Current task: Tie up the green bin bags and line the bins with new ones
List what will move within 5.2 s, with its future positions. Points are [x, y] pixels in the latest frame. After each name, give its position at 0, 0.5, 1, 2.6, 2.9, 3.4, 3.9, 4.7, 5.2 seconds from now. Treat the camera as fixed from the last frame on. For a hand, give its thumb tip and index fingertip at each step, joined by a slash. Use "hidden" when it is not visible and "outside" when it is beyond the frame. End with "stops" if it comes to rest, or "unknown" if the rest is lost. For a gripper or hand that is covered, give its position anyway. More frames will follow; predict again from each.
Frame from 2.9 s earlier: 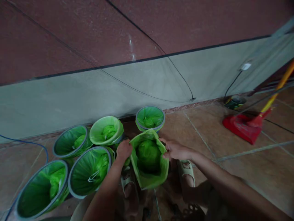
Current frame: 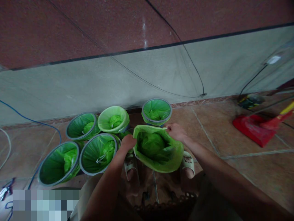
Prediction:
left hand: [133, 140]/[134, 142] [130, 127]/[132, 129] [139, 141]/[137, 141] [130, 141]/[132, 143] [135, 133]/[136, 136] [145, 125]/[146, 123] [156, 129]/[158, 132] [156, 131]/[158, 135] [168, 137]/[166, 143]
right hand: [168, 130]/[166, 132] [172, 131]/[171, 133] [169, 136]/[169, 135] [178, 138]/[174, 134] [174, 125]/[172, 119] [163, 127]/[160, 116] [159, 120]/[159, 126] [172, 119]/[163, 114] [160, 121]/[152, 116]

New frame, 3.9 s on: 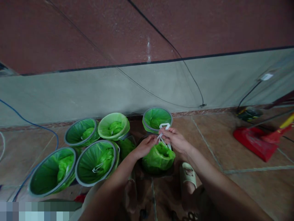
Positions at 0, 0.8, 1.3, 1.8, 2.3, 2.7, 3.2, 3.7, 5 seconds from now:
left hand: [157, 139]/[160, 141] [157, 140]/[159, 145] [169, 147]/[167, 153] [159, 139]/[160, 144] [157, 146]/[161, 145] [156, 141]/[158, 142] [159, 142]/[162, 141] [151, 143]/[150, 148] [157, 138]/[156, 139]
right hand: [161, 129]/[160, 135] [174, 129]/[165, 124] [162, 131]/[154, 125] [161, 142]/[162, 146] [159, 144]/[157, 146] [157, 145]/[155, 145] [162, 138]/[160, 140] [163, 138]/[166, 144] [159, 141]/[159, 143]

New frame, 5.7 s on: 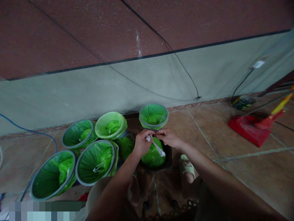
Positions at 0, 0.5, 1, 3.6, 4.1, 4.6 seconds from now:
filled green drawstring bin bag: [153, 154] [154, 155] [154, 154] [107, 108] hidden hidden
left hand: [151, 137]/[155, 135] [154, 137]/[154, 135] [147, 146]/[149, 137] [131, 125]/[135, 124] unknown
right hand: [155, 137]/[154, 139] [156, 136]/[156, 139] [162, 138]/[161, 139] [127, 111]/[128, 110] unknown

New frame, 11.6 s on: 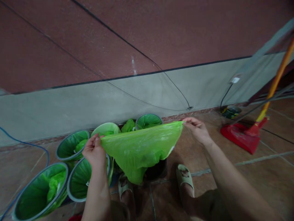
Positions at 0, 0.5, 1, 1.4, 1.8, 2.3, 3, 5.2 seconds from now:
empty green bin bag: [140, 149] [141, 160] [138, 154] [135, 152] [140, 152] [139, 152] [141, 146] [149, 135]
left hand: [99, 137]/[97, 135] [151, 139]/[152, 137] [119, 132]/[117, 131] [84, 138]/[81, 142] [82, 141]/[79, 145] unknown
right hand: [181, 122]/[183, 122] [151, 138]/[148, 133] [158, 145]/[151, 141] [167, 140]/[161, 139] [171, 135]/[166, 131] [171, 137]/[167, 133] [180, 131]/[177, 127] [181, 135]/[177, 130]

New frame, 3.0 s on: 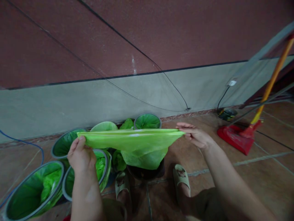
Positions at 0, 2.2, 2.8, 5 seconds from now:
empty green bin bag: [139, 145] [148, 135] [138, 133] [157, 169]
left hand: [86, 135]/[82, 139] [122, 142]/[120, 141] [109, 145]/[108, 144] [135, 148]/[135, 148]
right hand: [178, 131]/[175, 127] [179, 135]/[175, 130] [186, 146]/[185, 148] [160, 160]/[156, 157]

